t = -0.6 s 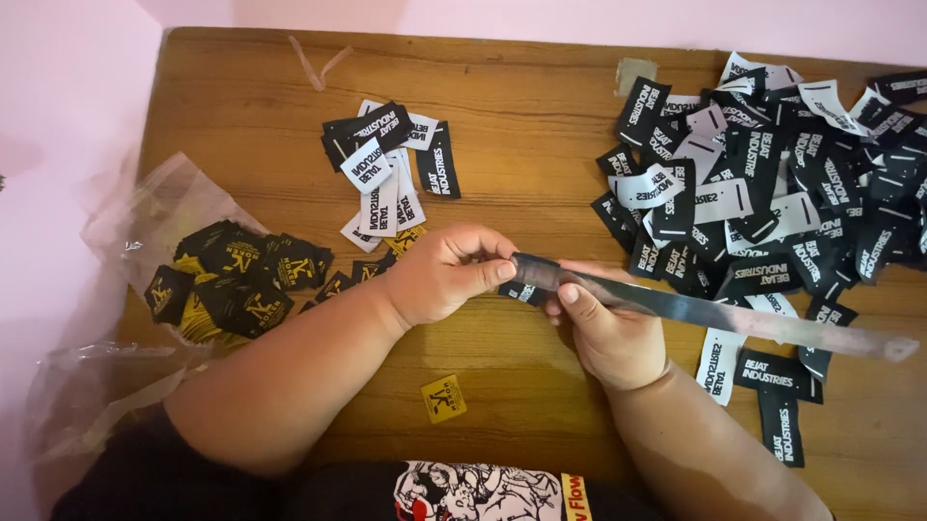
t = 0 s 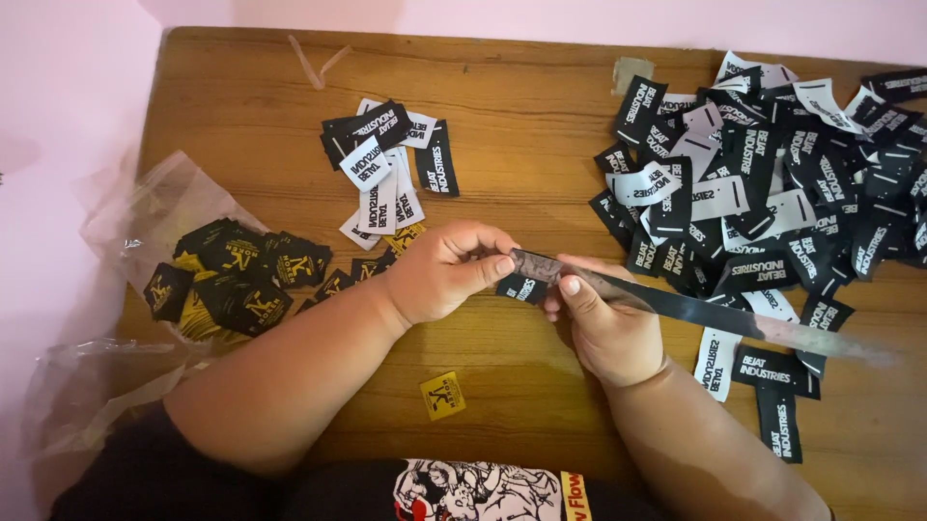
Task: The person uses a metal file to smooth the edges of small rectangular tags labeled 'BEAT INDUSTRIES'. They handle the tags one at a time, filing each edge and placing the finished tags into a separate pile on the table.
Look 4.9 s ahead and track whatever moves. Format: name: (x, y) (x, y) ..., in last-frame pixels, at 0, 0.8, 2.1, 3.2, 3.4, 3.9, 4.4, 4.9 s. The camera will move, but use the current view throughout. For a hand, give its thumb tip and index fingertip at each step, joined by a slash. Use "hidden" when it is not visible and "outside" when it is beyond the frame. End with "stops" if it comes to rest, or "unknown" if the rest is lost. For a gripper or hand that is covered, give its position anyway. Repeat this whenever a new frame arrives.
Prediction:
long metal ruler: (710, 314) (710, 314) (713, 312) (676, 306) (678, 308) (676, 305) (694, 297) (689, 296)
black tag with white lettering: (523, 287) (525, 285) (525, 290) (525, 279) (527, 282) (539, 274) stops
right hand: (565, 279)/(558, 259) (559, 285)/(559, 263) (560, 285)/(551, 292) (554, 288)/(539, 248) (536, 298)/(545, 258) (540, 300)/(543, 242) (563, 271)/(557, 283) (565, 274)/(569, 253)

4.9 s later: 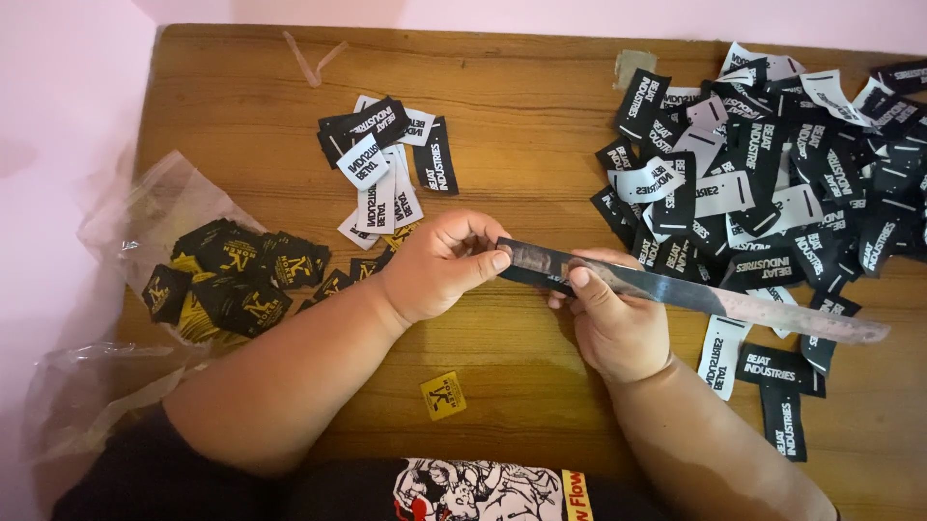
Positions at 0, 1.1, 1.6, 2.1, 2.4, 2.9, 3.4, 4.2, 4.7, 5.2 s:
long metal ruler: (692, 294) (690, 287) (688, 283) (688, 281) (685, 276) (698, 275) (718, 302) (732, 294) (728, 304) (772, 380)
black tag with white lettering: (542, 279) (547, 275) (546, 272) (547, 272) (543, 277) (525, 287) (520, 292) (528, 290) (528, 287) (630, 199)
left hand: (505, 259)/(503, 244) (502, 256)/(501, 237) (502, 256)/(502, 239) (503, 255)/(503, 244) (500, 258)/(500, 251) (513, 274)/(518, 261) (520, 285)/(512, 270) (520, 279)/(518, 264) (520, 275)/(523, 252) (428, 197)/(443, 178)
right hand: (566, 273)/(570, 251) (582, 266)/(587, 246) (583, 265)/(594, 244) (581, 269)/(595, 247) (577, 267)/(586, 249) (562, 277)/(562, 246) (530, 289)/(540, 259) (552, 271)/(548, 276) (544, 272)/(538, 259) (666, 241)/(663, 229)

